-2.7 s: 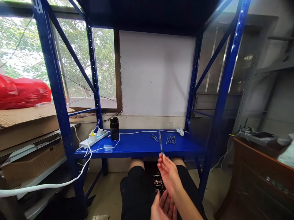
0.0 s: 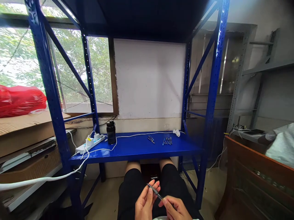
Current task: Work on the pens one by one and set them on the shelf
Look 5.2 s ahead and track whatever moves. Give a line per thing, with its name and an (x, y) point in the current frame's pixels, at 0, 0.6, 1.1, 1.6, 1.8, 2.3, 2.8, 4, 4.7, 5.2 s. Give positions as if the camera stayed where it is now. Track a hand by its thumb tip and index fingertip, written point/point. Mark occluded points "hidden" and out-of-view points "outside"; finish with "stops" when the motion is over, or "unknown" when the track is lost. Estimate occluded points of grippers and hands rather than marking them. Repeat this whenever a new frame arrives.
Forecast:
left hand: (150, 189)/(153, 182) (151, 188)/(151, 186) (152, 190)/(150, 191) (155, 193)/(152, 190) (155, 193)/(152, 192) (156, 192)/(154, 191) (157, 192)/(154, 190) (155, 193)/(153, 192) (148, 187)/(146, 188) (145, 186)/(144, 186)
right hand: (164, 200)/(158, 209) (163, 199)/(159, 206) (162, 200)/(159, 207) (163, 199)/(161, 207) (163, 201)/(160, 205) (164, 199)/(161, 213) (164, 200)/(161, 210) (163, 203)/(165, 210) (164, 200)/(161, 202) (164, 203)/(157, 198)

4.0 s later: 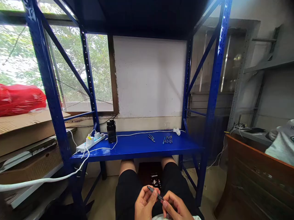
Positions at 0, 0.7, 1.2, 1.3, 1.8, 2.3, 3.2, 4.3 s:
clear pen with dark gray grip: (159, 196) (156, 193) (154, 193) (154, 193) (154, 192) (159, 196) (160, 197) (158, 200)
left hand: (155, 191)/(153, 190) (148, 185)/(147, 186) (146, 184)/(145, 184) (145, 185)/(144, 184) (145, 185)/(145, 185) (157, 189)/(158, 191) (158, 191)/(159, 192) (155, 190)/(156, 192)
right hand: (163, 201)/(165, 208) (164, 198)/(162, 200) (164, 201)/(158, 196) (165, 201)/(158, 197) (164, 201)/(159, 197) (164, 201)/(162, 207) (163, 202)/(162, 204) (161, 202)/(165, 209)

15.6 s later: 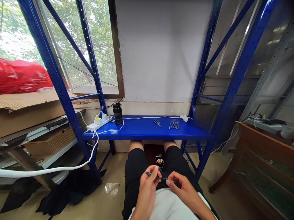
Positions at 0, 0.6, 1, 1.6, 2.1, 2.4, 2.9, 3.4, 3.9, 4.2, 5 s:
clear pen with dark gray grip: (161, 178) (161, 177) (161, 178) (162, 172) (160, 171) (157, 169) (160, 171) (167, 176) stops
left hand: (158, 168)/(158, 172) (157, 168)/(158, 171) (157, 168)/(157, 171) (157, 168)/(158, 164) (154, 166)/(155, 165) (150, 164)/(152, 164) (154, 166)/(156, 166) (168, 172)/(168, 171) stops
right hand: (166, 180)/(170, 186) (167, 180)/(170, 186) (167, 180)/(170, 185) (170, 175)/(169, 184) (171, 177)/(168, 177) (171, 179)/(166, 174) (171, 180)/(166, 175) (172, 177)/(169, 182) (170, 178)/(167, 182) (170, 177)/(170, 185) (170, 179)/(172, 186)

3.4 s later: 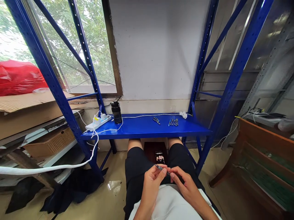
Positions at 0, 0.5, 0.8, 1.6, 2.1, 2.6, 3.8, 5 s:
right hand: (172, 174)/(169, 178) (170, 174)/(167, 178) (170, 174)/(170, 181) (169, 176)/(172, 182) (169, 176)/(171, 184) (168, 176)/(172, 182) (167, 176)/(170, 183) (169, 174)/(171, 184)

